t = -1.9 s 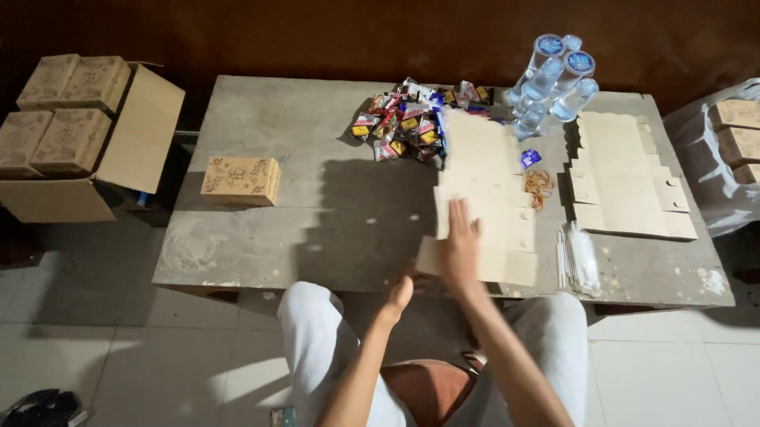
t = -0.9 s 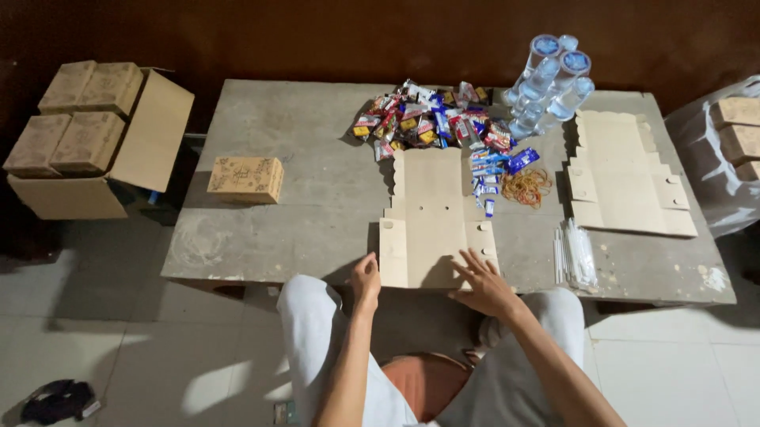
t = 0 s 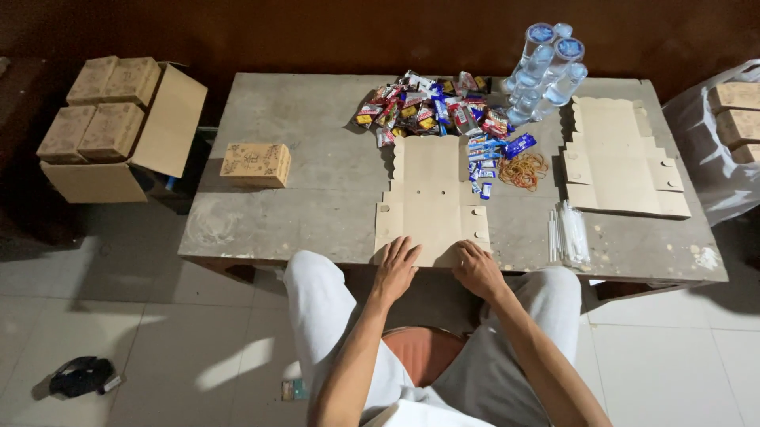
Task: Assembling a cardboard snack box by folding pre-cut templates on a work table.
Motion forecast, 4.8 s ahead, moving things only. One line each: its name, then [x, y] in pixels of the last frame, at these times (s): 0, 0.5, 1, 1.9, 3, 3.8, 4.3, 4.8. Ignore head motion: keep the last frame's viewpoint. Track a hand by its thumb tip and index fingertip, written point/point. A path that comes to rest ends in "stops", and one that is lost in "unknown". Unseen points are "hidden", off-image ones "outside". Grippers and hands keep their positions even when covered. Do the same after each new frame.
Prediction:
left hand: [417, 269]/[421, 247] [406, 256]/[405, 241] [393, 239]/[391, 236] [443, 270]/[445, 249] [437, 287]/[442, 255] [396, 267]/[395, 247] [383, 264]/[384, 245] [380, 264]/[384, 244]
right hand: [456, 268]/[456, 250] [460, 262]/[457, 248] [475, 244]/[471, 235] [474, 237]/[488, 221] [453, 250]/[451, 248] [453, 250]/[452, 248] [417, 270]/[412, 247] [393, 262]/[390, 241]

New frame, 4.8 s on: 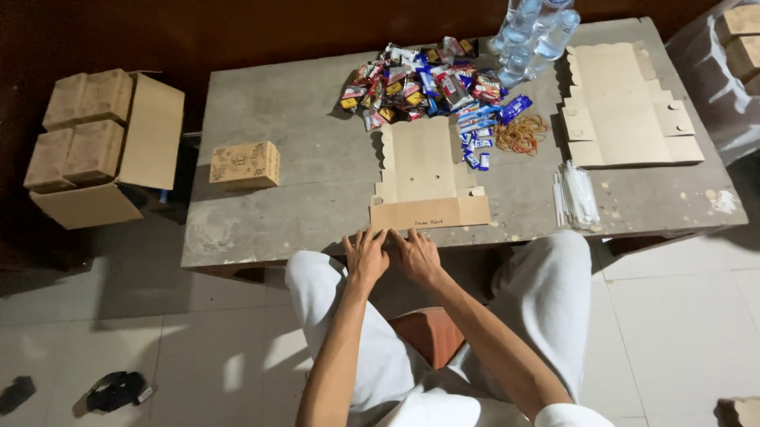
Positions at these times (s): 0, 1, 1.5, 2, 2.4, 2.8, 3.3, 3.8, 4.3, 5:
brown pre-cut cardboard snack box template: [425, 177] [425, 177] [425, 177] [422, 179] [423, 186] [423, 204] [425, 211] [425, 205] stops
left hand: [383, 253]/[384, 232] [385, 251]/[385, 232] [385, 251]/[384, 233] [397, 245]/[389, 229] [406, 260]/[397, 225] [396, 256]/[394, 238] [379, 232]/[377, 232] [378, 227]/[360, 209] [398, 241]/[405, 228] [371, 207]/[359, 196]
right hand: [396, 250]/[390, 229] [479, 240]/[465, 224] [495, 238]/[486, 226] [478, 232]/[473, 219] [462, 250]/[460, 217] [466, 256]/[466, 230] [482, 233]/[477, 224] [477, 216]/[490, 197] [464, 229]/[463, 203] [473, 198]/[487, 181]

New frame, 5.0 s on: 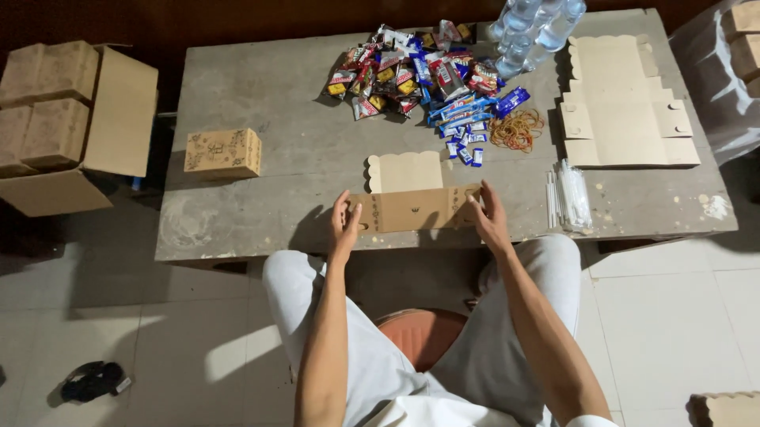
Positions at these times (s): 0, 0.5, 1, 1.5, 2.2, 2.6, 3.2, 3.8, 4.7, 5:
left hand: [359, 203]/[346, 190] [358, 212]/[345, 199] [395, 235]/[399, 229] [422, 261]/[427, 251] [390, 256]/[393, 241] [375, 257]/[374, 241] [376, 257]/[375, 239] stops
right hand: [467, 196]/[482, 178] [468, 208]/[483, 185] [458, 217]/[456, 212] [439, 229]/[435, 218] [441, 233]/[435, 218] [440, 231]/[433, 213] [393, 258]/[380, 238] [394, 248]/[395, 240] [448, 238]/[451, 233] [457, 237]/[458, 231]

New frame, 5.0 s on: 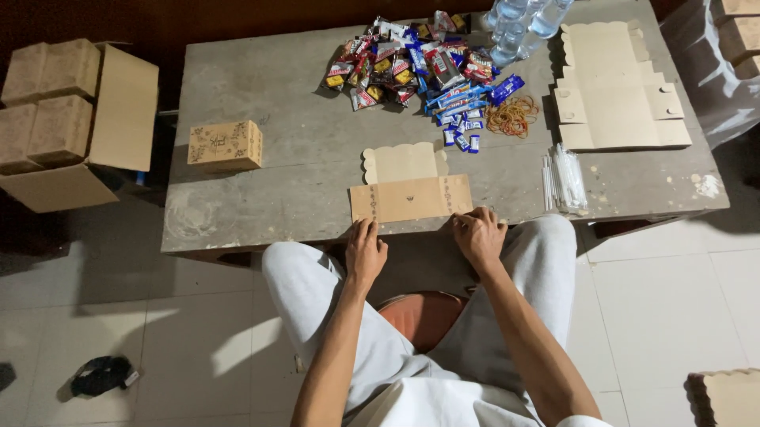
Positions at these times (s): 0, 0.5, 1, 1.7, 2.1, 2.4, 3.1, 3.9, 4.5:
left hand: [379, 241]/[375, 222] [381, 243]/[375, 225] [446, 251]/[452, 219] [396, 242]/[396, 225] [375, 238]/[372, 227] [381, 217]/[375, 214] [389, 186]/[406, 153] [391, 191]/[410, 160] [392, 185]/[406, 163]
right hand: [456, 223]/[457, 218] [466, 218]/[468, 217] [464, 219]/[467, 218] [459, 223]/[465, 217] [459, 220]/[465, 218] [463, 206]/[467, 209] [447, 188]/[413, 156] [452, 196]/[413, 151] [452, 185]/[414, 157]

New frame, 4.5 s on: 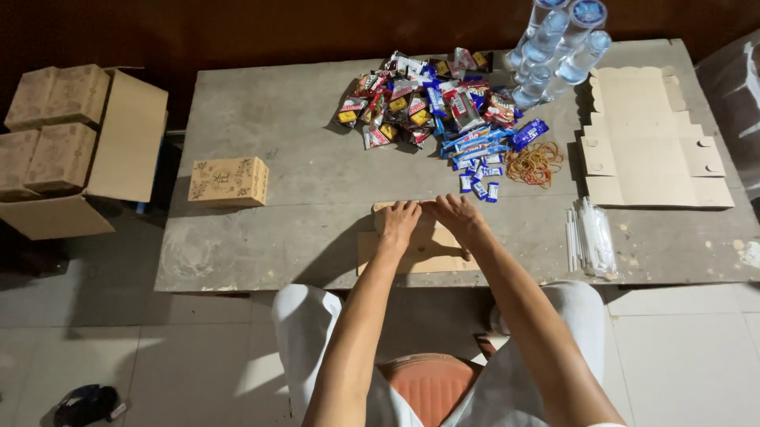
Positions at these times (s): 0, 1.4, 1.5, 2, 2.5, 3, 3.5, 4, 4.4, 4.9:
left hand: [402, 230]/[418, 208] [428, 242]/[429, 220] [443, 236]/[450, 209] [436, 224]/[430, 204] [393, 224]/[385, 206] [392, 227]/[385, 205] [379, 237]/[382, 206] [389, 229]/[382, 206] [389, 227]/[381, 206] [390, 224]/[379, 230]
right hand: [467, 241]/[428, 210] [467, 263]/[455, 199] [465, 263]/[451, 199] [467, 262]/[455, 198] [468, 261]/[455, 198] [459, 244]/[453, 208] [386, 227]/[391, 204] [429, 225]/[433, 201] [425, 206]/[432, 194] [423, 205]/[427, 200]

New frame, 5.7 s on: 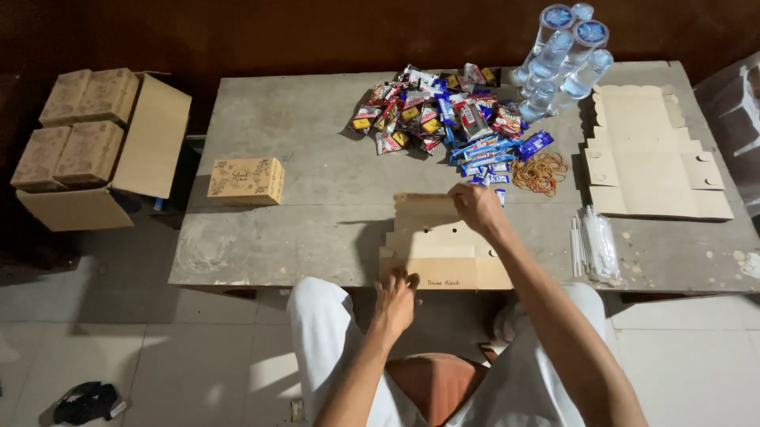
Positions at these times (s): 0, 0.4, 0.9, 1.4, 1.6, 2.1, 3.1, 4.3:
left hand: [419, 303]/[414, 280] [423, 300]/[417, 277] [421, 299]/[414, 277] [430, 233]/[425, 211] [430, 238]/[427, 221] [428, 238]/[425, 219] [429, 239]/[423, 217] [441, 236]/[443, 217]
right hand: [454, 196]/[447, 194] [458, 241]/[450, 237] [445, 259]/[444, 246] [444, 254]/[444, 243] [444, 256]/[445, 243] [434, 250]/[440, 233] [439, 237]/[453, 212] [460, 237]/[465, 214]

